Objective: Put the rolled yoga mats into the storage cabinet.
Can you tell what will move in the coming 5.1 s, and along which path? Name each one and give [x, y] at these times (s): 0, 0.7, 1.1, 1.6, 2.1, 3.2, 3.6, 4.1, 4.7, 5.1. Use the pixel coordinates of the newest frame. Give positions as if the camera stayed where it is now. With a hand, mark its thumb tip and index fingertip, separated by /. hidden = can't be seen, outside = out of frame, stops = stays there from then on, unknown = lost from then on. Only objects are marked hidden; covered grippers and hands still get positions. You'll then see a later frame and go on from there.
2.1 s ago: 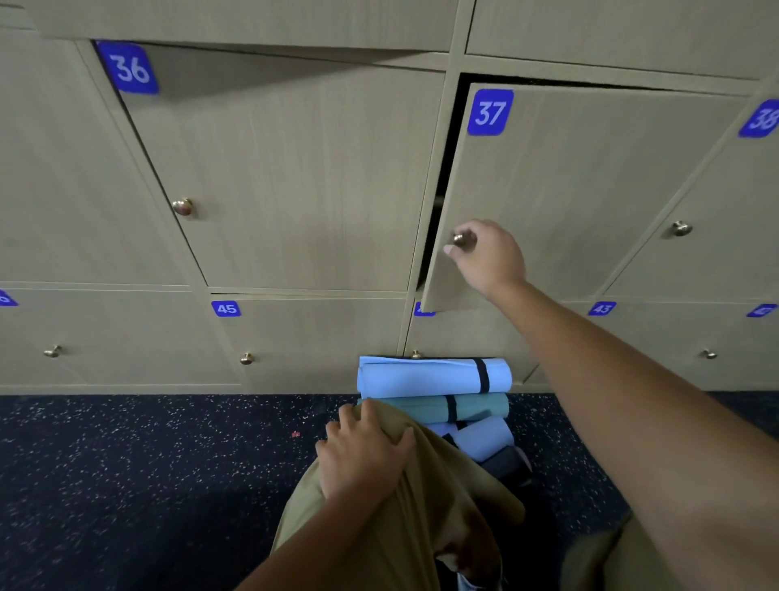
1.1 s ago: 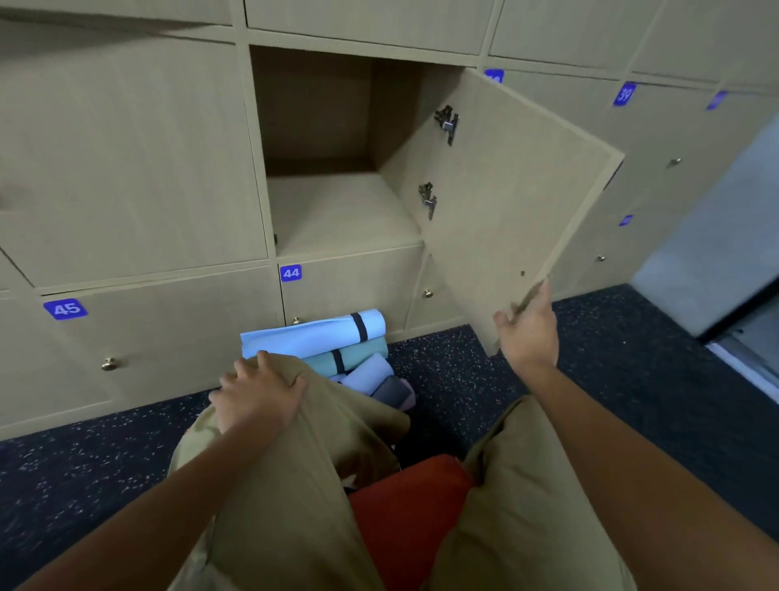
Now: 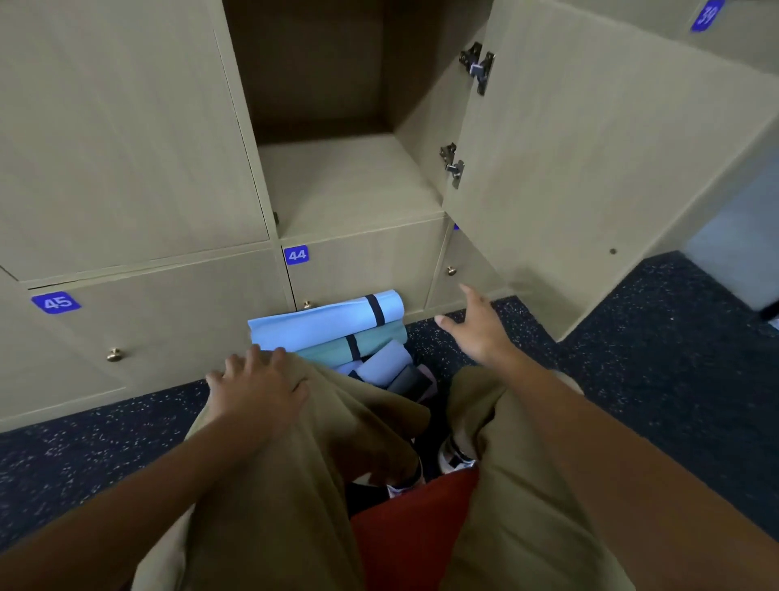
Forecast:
periwinkle blue rolled mat: [380, 367] [380, 367] [384, 373] [385, 344] [386, 288] [340, 125] [333, 198] [320, 198] [286, 167] [276, 153]
dark grey rolled mat: [408, 384] [408, 384] [404, 385] [412, 366] [431, 316] [461, 152] [403, 193] [368, 205] [328, 170] [313, 156]
left hand: [308, 375]/[280, 352] [396, 358]/[382, 338] [401, 369]/[384, 344] [425, 310]/[405, 301] [433, 242]/[415, 224] [348, 140]/[321, 38] [337, 244]/[328, 194] [327, 270]/[347, 208] [305, 202]/[315, 172] [307, 202]/[298, 163]
right hand: [437, 320]/[462, 286] [409, 368]/[419, 368] [400, 372]/[416, 373] [419, 344]/[423, 345] [459, 269]/[464, 270] [515, 121]/[563, 101] [426, 216]/[466, 212] [371, 247]/[393, 221] [336, 199]/[348, 177] [321, 182]/[332, 164]

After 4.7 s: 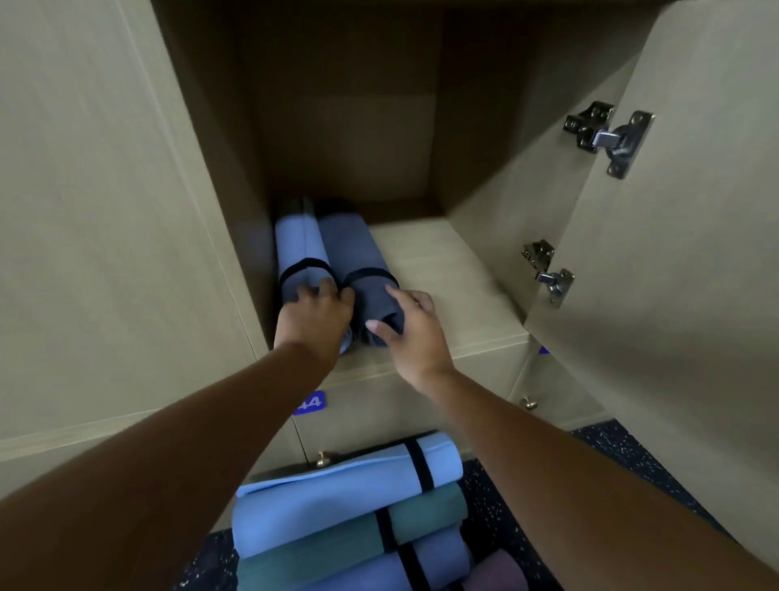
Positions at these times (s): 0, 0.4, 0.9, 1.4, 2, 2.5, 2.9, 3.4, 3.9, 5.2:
periwinkle blue rolled mat: [306, 268] [298, 246] [294, 230] [295, 228] [294, 240] stops
dark grey rolled mat: [362, 271] [345, 249] [339, 235] stops
light blue rolled mat: [348, 491] [348, 491] [348, 491] [348, 491] [348, 491] [348, 491] [340, 485] [350, 478] [354, 518] [503, 225]
teal rolled mat: [359, 539] [359, 539] [359, 539] [359, 539] [359, 539] [359, 539] [397, 527] [381, 538] [387, 560] hidden
left hand: [324, 327]/[341, 282] [329, 317]/[321, 264] [327, 289]/[313, 252] [354, 293]/[339, 256] [410, 437]/[409, 404] [444, 481]/[434, 433] [448, 482]/[432, 431] [443, 484]/[431, 430] [442, 482]/[420, 410] [473, 321]/[491, 76]
right hand: [371, 322]/[390, 287] [351, 291]/[368, 265] [341, 270]/[360, 248] [381, 289]/[395, 264] [465, 425]/[463, 404] [466, 505]/[484, 476] [445, 500]/[456, 492] [442, 503]/[447, 507] [456, 508]/[465, 498] outside

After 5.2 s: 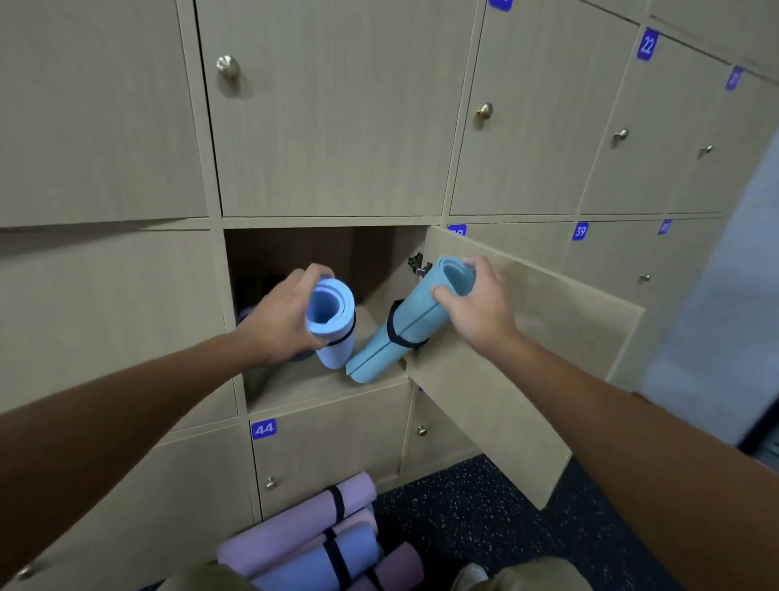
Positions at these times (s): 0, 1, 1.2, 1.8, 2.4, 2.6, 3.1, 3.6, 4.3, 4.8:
light blue rolled mat: [332, 319] [352, 349] [354, 350] [328, 331] [321, 320] stops
teal rolled mat: [409, 320] [398, 358] [385, 359] [355, 333] [344, 319] [340, 317] [339, 316] [343, 321] stops
blue rolled mat with pink lining: [319, 564] [319, 564] [319, 564] [319, 564] [319, 564] [319, 564] [319, 564] [319, 564] [319, 564] [330, 581]
purple rolled mat: [389, 571] [389, 571] [389, 571] [389, 571] [389, 571] [389, 571] [389, 571] [389, 571] [389, 571] [375, 583]
left hand: [334, 345]/[334, 284] [342, 382]/[362, 344] [343, 389]/[368, 357] [316, 374]/[343, 353] [319, 352]/[337, 328] [317, 350]/[333, 326] [318, 354]/[328, 325] [336, 384]/[343, 363] [370, 507]/[372, 485] [372, 565]/[368, 520]
right hand: [436, 288]/[459, 265] [403, 386]/[427, 363] [380, 396]/[408, 368] [360, 356]/[373, 346] [343, 340]/[355, 332] [341, 334]/[354, 328] [342, 335]/[356, 327] [374, 368]/[379, 362] [393, 490]/[400, 489] [393, 544]/[412, 547]

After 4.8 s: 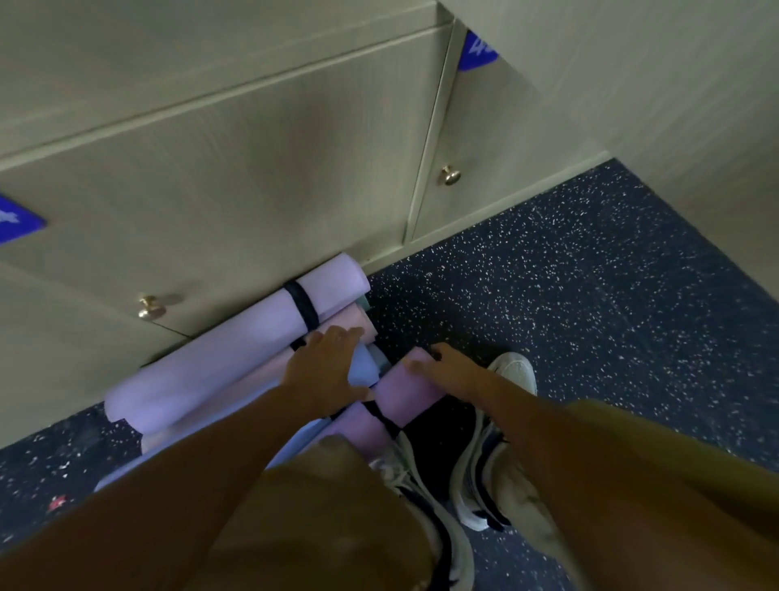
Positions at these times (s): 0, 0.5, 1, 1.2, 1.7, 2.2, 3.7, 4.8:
blue rolled mat with pink lining: [310, 414] [306, 416] [196, 445] [115, 434] hidden hidden hidden outside
purple rolled mat: [380, 412] [377, 405] [362, 374] [346, 340] hidden hidden outside outside
left hand: [373, 391]/[359, 326] [362, 374]/[340, 315] [346, 318]/[305, 252] [290, 252]/[195, 119] unknown
right hand: [404, 357]/[430, 346] [405, 355]/[424, 351] [400, 277]/[439, 255] [402, 168]/[466, 128] unknown

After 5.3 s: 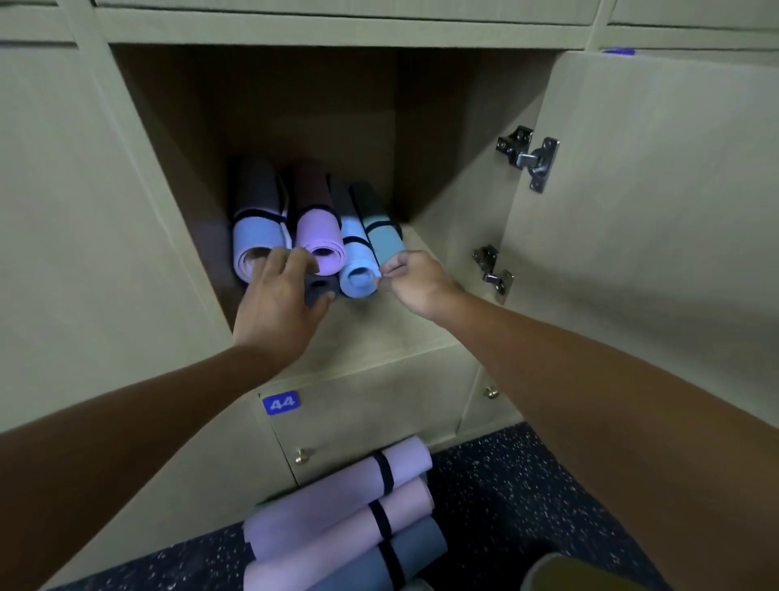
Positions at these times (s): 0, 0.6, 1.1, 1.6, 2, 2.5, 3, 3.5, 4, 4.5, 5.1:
lavender rolled mat: [337, 497] [337, 497] [337, 497] [333, 498] [334, 497] [351, 479] [349, 473] [347, 476] [289, 140] [401, 147] [382, 207]
pink rolled mat with teal lining: [341, 536] [341, 536] [341, 536] [380, 523] [380, 524] [349, 536] [361, 521] [436, 538] outside [724, 247] [456, 218]
left hand: [325, 295]/[310, 271] [388, 451]/[380, 426] [397, 481]/[388, 454] [402, 487]/[385, 447] [400, 489]/[385, 452] [398, 493]/[370, 447] [404, 471]/[388, 407] [423, 423]/[406, 327] [359, 129]/outside [415, 304]/[323, 135] [420, 238]/[352, 216]
right hand: [374, 283]/[381, 278] [417, 453]/[419, 442] [430, 492]/[437, 479] [414, 507]/[421, 508] [414, 497]/[426, 509] [399, 505]/[420, 492] [411, 474]/[442, 437] [474, 422]/[502, 346] outside [696, 280]/outside [462, 251]/[494, 251]

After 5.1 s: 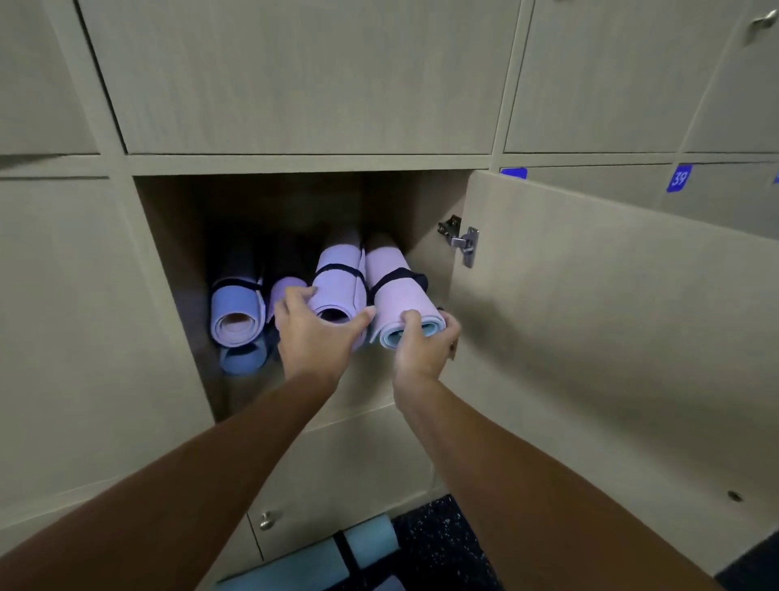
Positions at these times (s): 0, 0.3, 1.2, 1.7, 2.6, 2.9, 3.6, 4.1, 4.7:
lavender rolled mat: [338, 283] [327, 266] [317, 271] [325, 268] [320, 291] [320, 291] hidden hidden hidden
pink rolled mat with teal lining: [398, 290] [371, 265] [352, 285] [360, 283] [359, 298] [359, 298] hidden hidden hidden
slate blue rolled mat: [389, 585] [389, 585] [389, 585] [389, 585] [389, 585] [389, 585] [389, 585] [389, 585] outside
sea-green rolled mat: [316, 561] [316, 561] [316, 561] [316, 561] [316, 561] [316, 561] [316, 561] [316, 561] [298, 572]
left hand: [369, 306]/[315, 289] [359, 292]/[319, 269] [350, 320]/[339, 284] [357, 322]/[348, 284] [331, 499]/[323, 462] [344, 555]/[334, 521] [358, 567]/[349, 533] [371, 571]/[359, 523] [358, 567]/[350, 532]
right hand: [407, 314]/[434, 314] [382, 288]/[403, 282] [358, 307]/[366, 293] [371, 313]/[389, 291] [386, 455]/[392, 437] [387, 539]/[394, 520] outside/[409, 586] outside outside

